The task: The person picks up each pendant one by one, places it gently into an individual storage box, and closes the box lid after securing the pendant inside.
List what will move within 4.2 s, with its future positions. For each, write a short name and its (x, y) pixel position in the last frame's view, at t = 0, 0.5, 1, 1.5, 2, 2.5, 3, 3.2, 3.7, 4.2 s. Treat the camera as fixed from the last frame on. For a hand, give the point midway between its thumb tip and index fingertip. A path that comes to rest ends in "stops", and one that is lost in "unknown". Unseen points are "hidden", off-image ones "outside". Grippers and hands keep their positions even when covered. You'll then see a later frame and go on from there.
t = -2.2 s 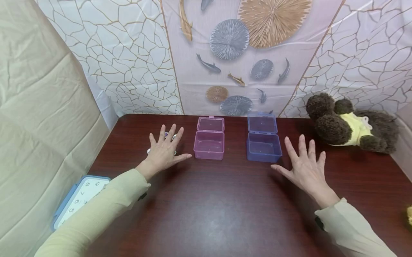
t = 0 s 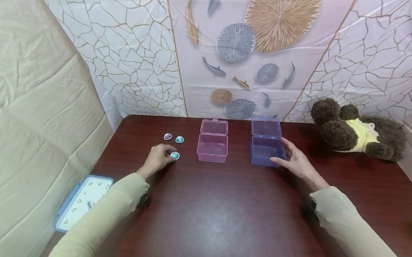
teal gem pendant: (175, 156) (175, 148) (233, 134) (271, 142) (275, 151) (276, 156) (273, 162) stops
left hand: (181, 155) (182, 147) (235, 134) (273, 140) (277, 150) (278, 156) (275, 156) (276, 157) (277, 146) (216, 117)

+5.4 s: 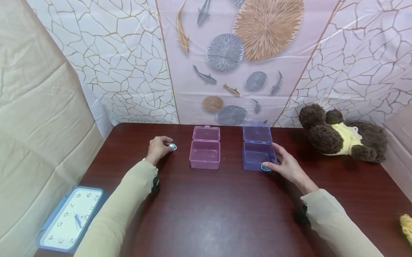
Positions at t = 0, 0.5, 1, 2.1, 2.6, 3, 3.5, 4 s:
teal gem pendant: (173, 146) (172, 148) (172, 148) (218, 129) (252, 139) (263, 147) (267, 150) (267, 153)
left hand: (178, 144) (179, 146) (178, 146) (222, 127) (255, 137) (267, 145) (271, 150) (270, 152)

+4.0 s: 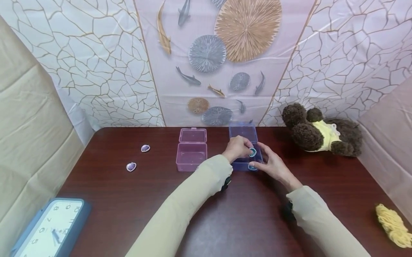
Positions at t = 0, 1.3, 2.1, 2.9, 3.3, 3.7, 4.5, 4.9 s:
purple gem pendant: (131, 166) (131, 166) (131, 166) (131, 166) (131, 166) (131, 166) (132, 166) (153, 148)
left hand: (256, 151) (250, 152) (250, 153) (186, 132) (144, 146) (137, 155) (139, 164) (158, 148)
right hand: (257, 152) (258, 152) (257, 153) (253, 142) (211, 150) (205, 152) stops

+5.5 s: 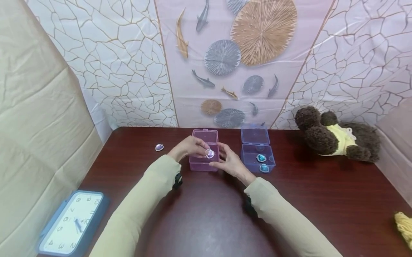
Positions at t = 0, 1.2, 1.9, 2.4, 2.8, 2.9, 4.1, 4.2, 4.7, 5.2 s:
purple gem pendant: (210, 153) (210, 164) stops
purple gem pendant: (159, 147) (159, 147) (159, 147) (160, 147) (163, 144) (166, 143) (212, 153) stops
left hand: (213, 151) (214, 160) (165, 140) (164, 145) (169, 143) (172, 141) (214, 152) (214, 152) (213, 153) (210, 143)

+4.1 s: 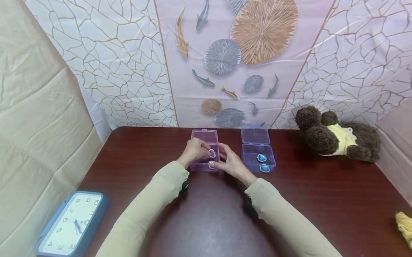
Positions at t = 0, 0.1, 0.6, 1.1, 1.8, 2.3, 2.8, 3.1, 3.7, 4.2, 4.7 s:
left hand: (214, 152) (214, 153) (213, 153) (210, 143) (196, 132) (196, 129) (193, 141) (193, 148) (193, 152) (193, 149) (226, 135)
right hand: (217, 153) (217, 153) (218, 153) (217, 153) (218, 153) (218, 154) (223, 147) (220, 148) (218, 151) (221, 148) (260, 142)

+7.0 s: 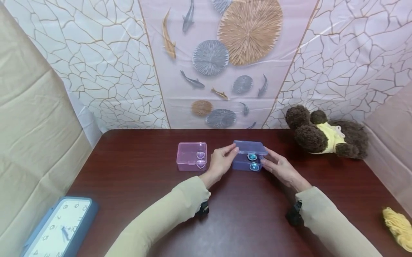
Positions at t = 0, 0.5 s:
left hand: (240, 146) (237, 154)

